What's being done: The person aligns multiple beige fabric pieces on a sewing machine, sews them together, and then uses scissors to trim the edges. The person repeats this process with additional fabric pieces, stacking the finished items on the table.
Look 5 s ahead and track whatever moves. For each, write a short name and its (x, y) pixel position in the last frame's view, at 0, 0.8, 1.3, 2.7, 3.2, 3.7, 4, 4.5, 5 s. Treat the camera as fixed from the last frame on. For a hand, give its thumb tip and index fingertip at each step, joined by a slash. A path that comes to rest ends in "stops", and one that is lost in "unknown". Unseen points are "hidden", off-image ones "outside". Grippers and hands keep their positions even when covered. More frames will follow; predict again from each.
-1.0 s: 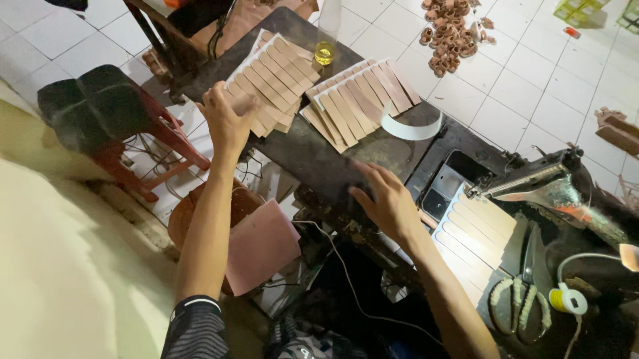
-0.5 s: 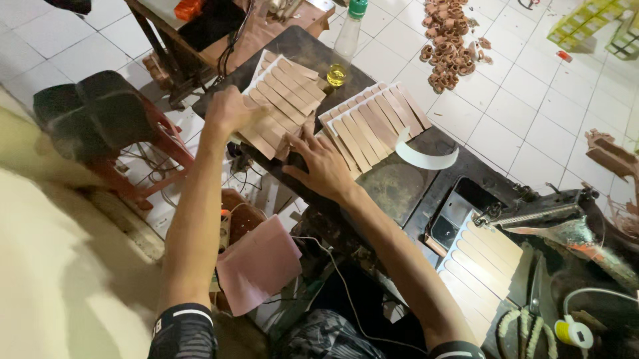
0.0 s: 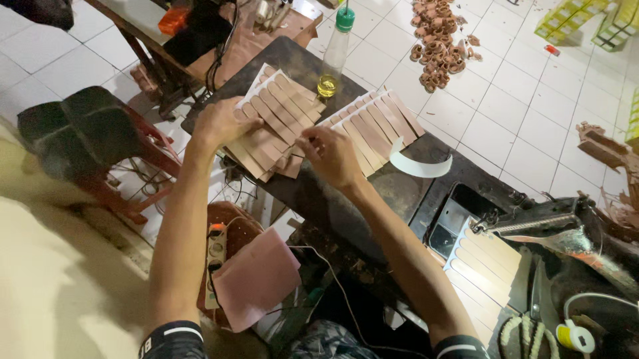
clear oil bottle with green cap: (335, 56) (338, 56) (295, 8) (238, 26) (238, 26) (238, 26) (238, 26) (238, 26) hidden
larger stack of beige fabric strips: (274, 120) (282, 129) (284, 131) (289, 102) (281, 94) stops
smaller stack of beige fabric strips: (371, 130) (371, 130) (371, 130) (377, 127) (375, 142) (365, 138) (353, 139) stops
curled white strip: (417, 169) (417, 169) (417, 169) (417, 169) (417, 169) (422, 163) (421, 176) (418, 229) (516, 323)
left hand: (267, 125)/(250, 100) (276, 132)/(249, 110) (274, 132)/(247, 112) (285, 98)/(264, 77) (348, 131)/(341, 107) (366, 159)/(363, 128) (392, 161)/(392, 162) (386, 184)/(395, 180) (427, 298)/(415, 316)
right hand: (299, 147)/(302, 137) (315, 92)/(327, 74) (272, 52)/(280, 25) (326, 171)/(326, 138) (341, 192)/(351, 177) (403, 179)/(400, 175) (406, 206)/(398, 204) (403, 260)/(408, 242) (510, 316)/(501, 306)

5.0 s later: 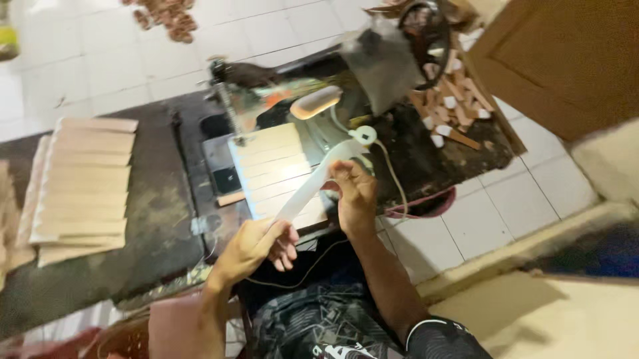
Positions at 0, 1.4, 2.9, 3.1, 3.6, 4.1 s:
curled white strip: (313, 183) (458, 104) (444, 81) (434, 82) (442, 98) (442, 98)
large scissors with wrapped handles: (326, 144) (342, 174) (480, 129) (474, 126) (467, 118) (453, 125)
left hand: (282, 221)/(293, 238) (240, 161)/(237, 139) (419, 104)/(424, 95) (425, 117)/(436, 99) (334, 193)/(339, 181) (239, 158)/(237, 140)
right hand: (332, 169)/(323, 170) (352, 195)/(359, 169) (459, 139)/(481, 131) (453, 143)/(476, 130) (447, 134)/(463, 121) (283, 142)/(283, 131)

